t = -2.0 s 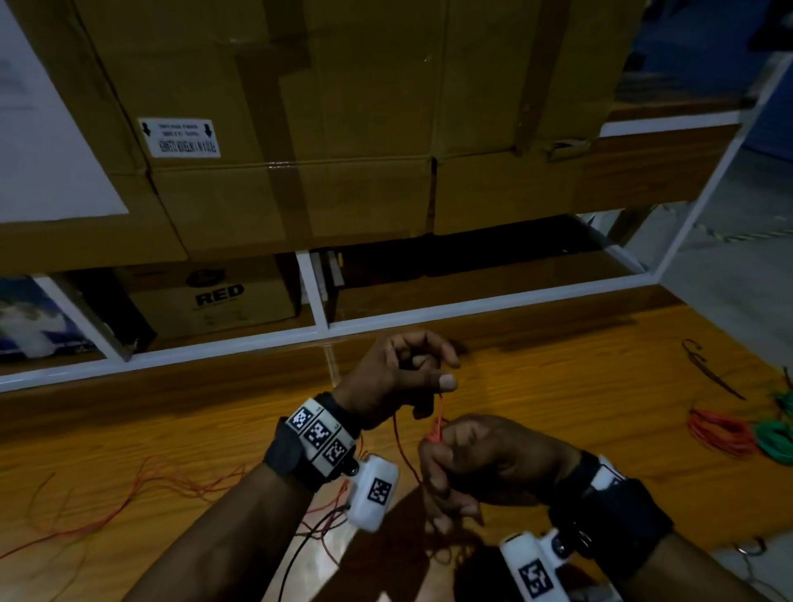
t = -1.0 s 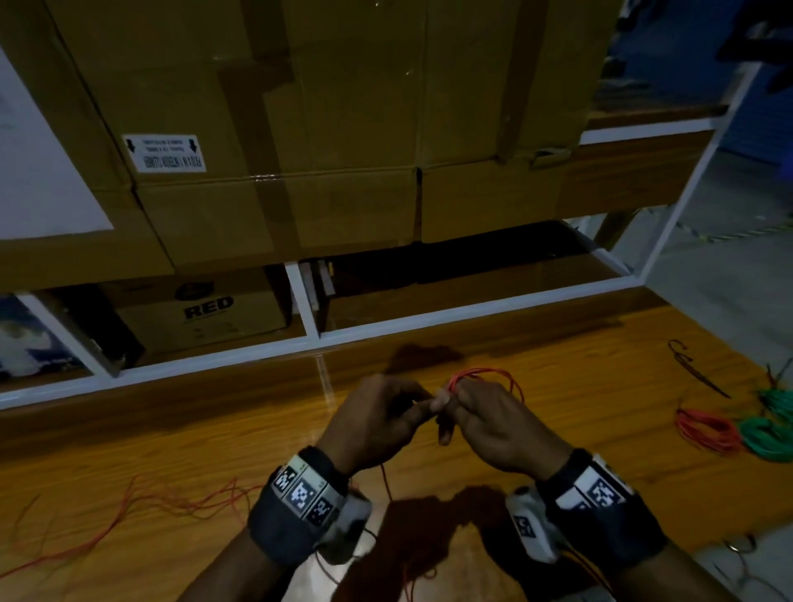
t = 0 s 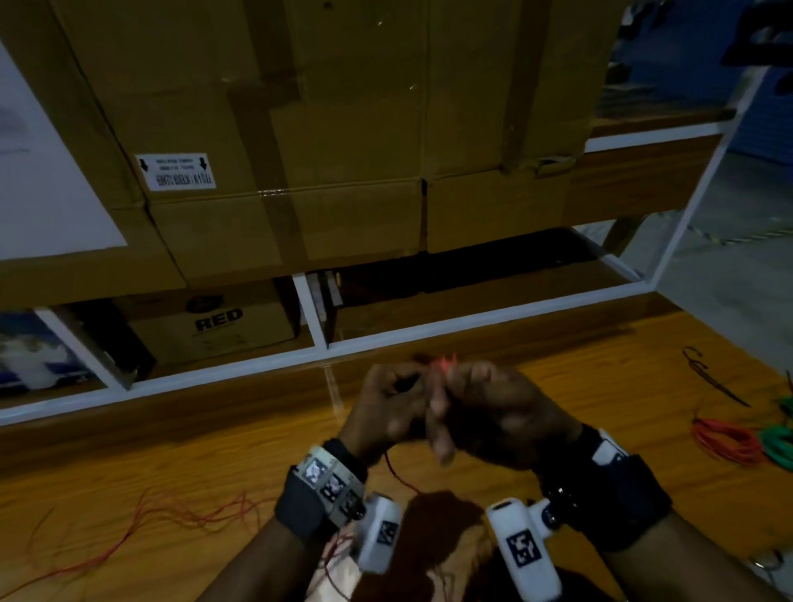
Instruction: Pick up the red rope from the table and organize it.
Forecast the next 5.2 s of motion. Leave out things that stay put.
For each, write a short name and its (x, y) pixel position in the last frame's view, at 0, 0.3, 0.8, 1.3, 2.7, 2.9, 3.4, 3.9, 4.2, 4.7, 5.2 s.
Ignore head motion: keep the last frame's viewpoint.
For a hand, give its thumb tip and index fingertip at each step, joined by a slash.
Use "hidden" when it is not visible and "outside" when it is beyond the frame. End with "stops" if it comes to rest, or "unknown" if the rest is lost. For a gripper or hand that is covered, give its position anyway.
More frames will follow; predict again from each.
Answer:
long thin red rope: (444, 366) (523, 288) (432, 406) (512, 272) (478, 294) (437, 343) (417, 423) (466, 313) (512, 310) (437, 420) (468, 320)
left hand: (445, 374)/(447, 392) (457, 426)/(463, 434) (415, 362)/(420, 362) (464, 417)/(474, 430) (442, 425)/(450, 430) (413, 406)/(427, 412) (398, 375)/(397, 370) (505, 446)/(502, 415) (468, 430)/(476, 427) (420, 410)/(420, 407) (465, 416)/(457, 435)
right hand: (439, 369)/(424, 408) (500, 282)/(474, 299) (420, 393)/(411, 449) (528, 227)/(494, 254) (453, 288)/(424, 303) (410, 356)/(421, 386) (411, 402)/(403, 460) (499, 265)/(464, 275) (493, 315)/(472, 327) (415, 442)/(417, 486) (481, 295)/(439, 324)

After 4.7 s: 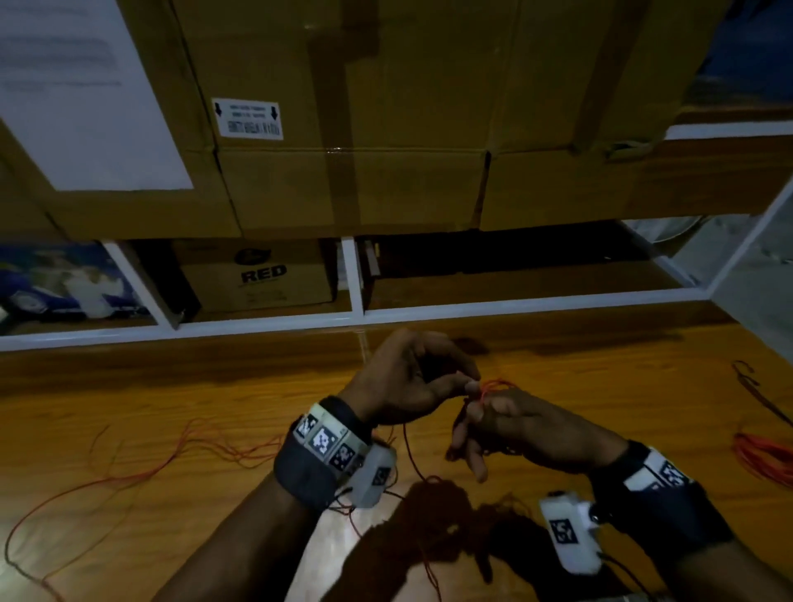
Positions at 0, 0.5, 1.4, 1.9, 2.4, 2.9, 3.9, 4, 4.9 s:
long thin red rope: (487, 390) (543, 291) (478, 419) (485, 368) (574, 281) (477, 413) (534, 310) (506, 357) (526, 275)
left hand: (470, 377)/(470, 375) (520, 388)/(507, 406) (460, 377)/(450, 394) (489, 334)/(457, 359) (500, 422)/(504, 432) (465, 377)/(465, 374) (450, 373)/(460, 389) (440, 362)/(443, 379) (472, 369)/(486, 382)
right hand: (464, 407)/(459, 450) (569, 264)/(524, 288) (465, 398)/(479, 460) (505, 348)/(492, 408) (562, 275)/(524, 296) (466, 381)/(459, 444) (505, 325)/(507, 344) (484, 371)/(489, 401) (573, 230)/(531, 238)

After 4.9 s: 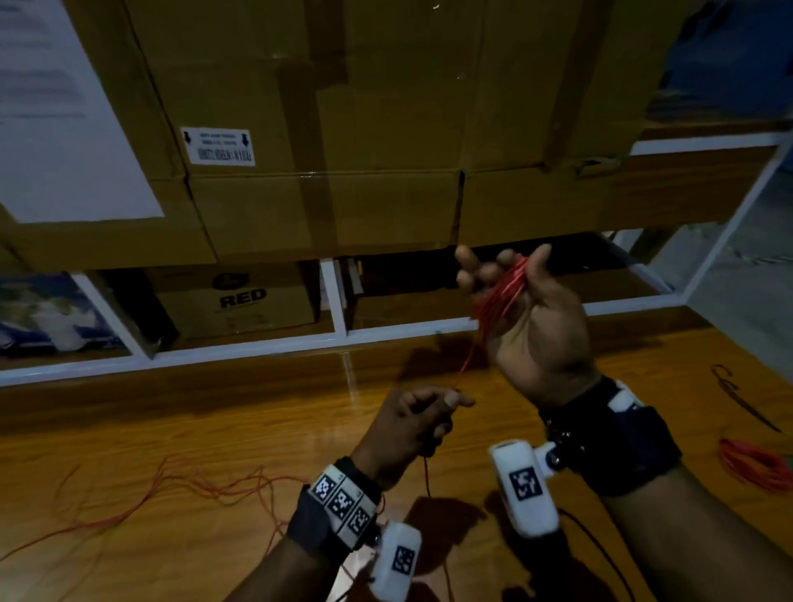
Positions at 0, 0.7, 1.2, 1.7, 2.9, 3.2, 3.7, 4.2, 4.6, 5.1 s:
long thin red rope: (501, 295) (440, 404) (476, 307) (485, 320) (534, 339) (572, 324) (544, 334) (464, 427) (483, 388) (511, 380)
left hand: (453, 392)/(467, 405) (393, 327)/(403, 341) (453, 349)/(460, 368) (437, 358)/(449, 368) (400, 365)/(474, 392) (430, 409)/(426, 404) (443, 415)/(451, 434) (433, 381)/(438, 405) (436, 388)/(440, 412) (444, 423)/(435, 454)
right hand: (543, 250)/(502, 260) (434, 388)/(439, 447) (513, 245)/(484, 264) (451, 338)/(467, 373) (572, 290)/(551, 303) (610, 283)/(594, 289) (516, 327)/(502, 357) (441, 449)/(470, 473) (484, 395)/(484, 421) (493, 381)/(497, 415)

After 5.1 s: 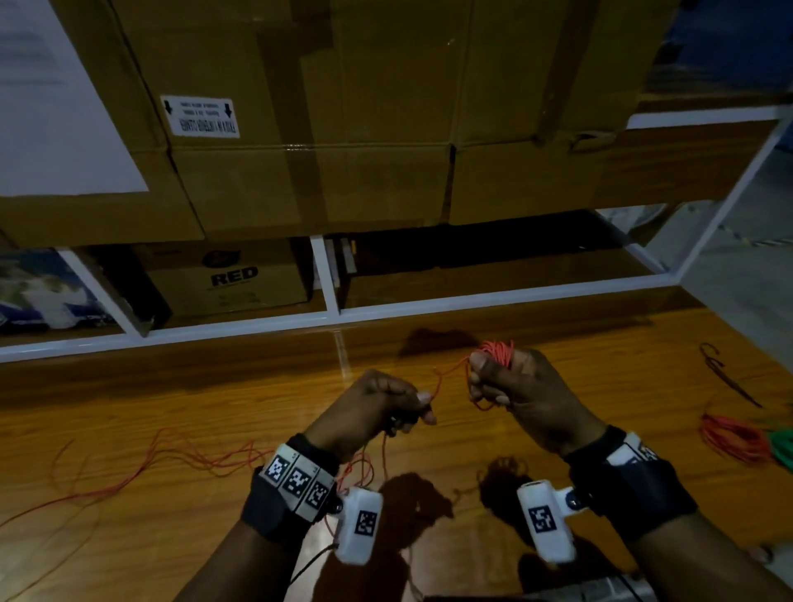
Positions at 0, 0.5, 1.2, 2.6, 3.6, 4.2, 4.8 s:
long thin red rope: (494, 354) (487, 346) (484, 354) (490, 347) (514, 355) (501, 405) (545, 249)
left hand: (428, 395)/(419, 426) (438, 363)/(436, 364) (414, 375)/(423, 374) (443, 413)/(450, 431) (512, 453)/(523, 460) (481, 353)/(480, 342) (469, 368)/(468, 394)
right hand: (476, 355)/(479, 388) (469, 350)/(471, 384) (461, 362)/(478, 395) (464, 363)/(475, 392) (529, 321)/(498, 338) (491, 373)/(487, 423) (577, 210)/(536, 222)

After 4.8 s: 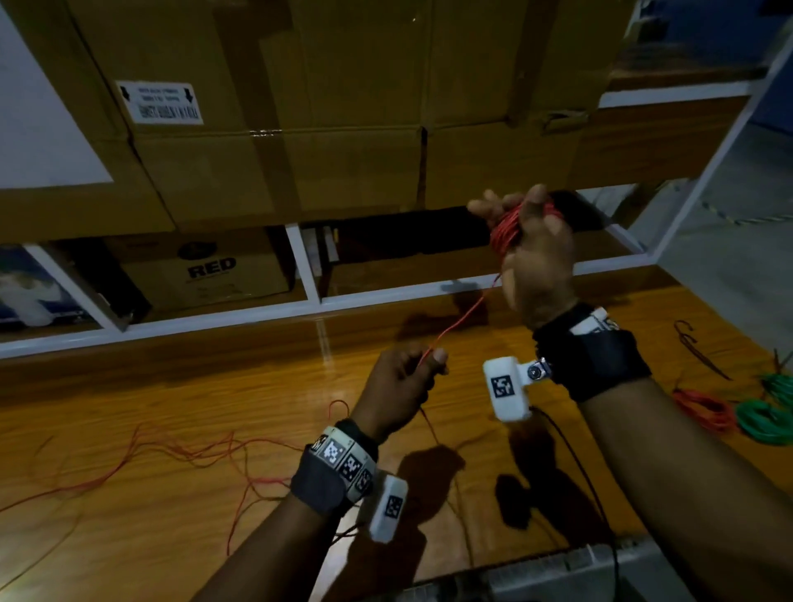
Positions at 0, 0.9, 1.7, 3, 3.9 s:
long thin red rope: (508, 230) (399, 269) (419, 368) (362, 389) (370, 344)
left hand: (439, 350)/(439, 376) (385, 281)/(391, 289) (358, 347)/(357, 364) (335, 350)/(336, 359) (347, 369)/(348, 356)
right hand: (538, 189)/(498, 202) (413, 224)/(377, 257) (396, 377)/(414, 426) (347, 360)/(341, 407) (350, 348)/(364, 404)

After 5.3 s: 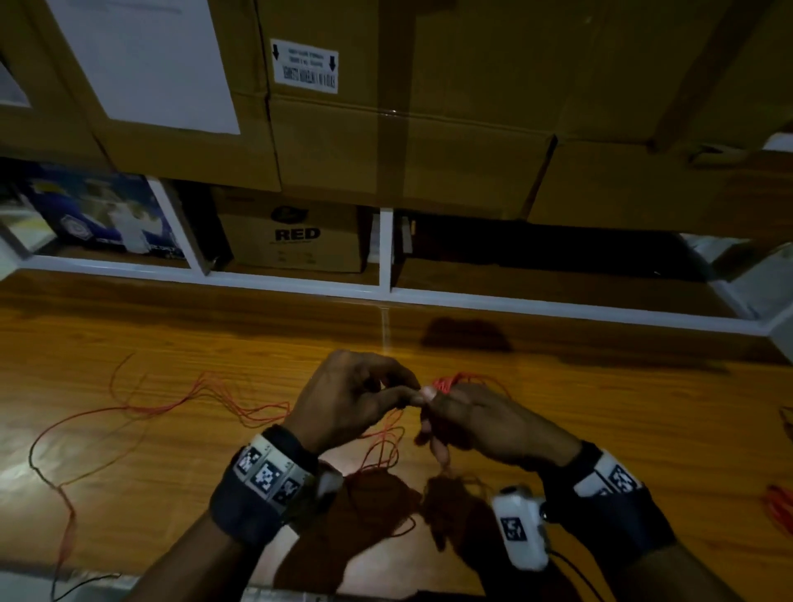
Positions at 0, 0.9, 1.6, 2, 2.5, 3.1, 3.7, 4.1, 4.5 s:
long thin red rope: (446, 385) (553, 306) (457, 364) (488, 322) (401, 430) (427, 377) (473, 326) (485, 318) (425, 415)
left hand: (419, 394)/(418, 390) (450, 432)/(457, 441) (446, 385)/(460, 391) (429, 378)/(436, 382) (404, 368)/(399, 362) (403, 390)/(406, 388) (423, 348)/(435, 366) (424, 381)/(433, 381) (427, 366)/(436, 364)
right hand: (423, 382)/(426, 443) (530, 299)/(499, 330) (473, 342)/(440, 387) (460, 324)/(452, 369) (400, 418)/(392, 473) (407, 378)/(412, 437) (506, 300)/(454, 337) (453, 326)/(453, 367) (431, 386)/(420, 454)

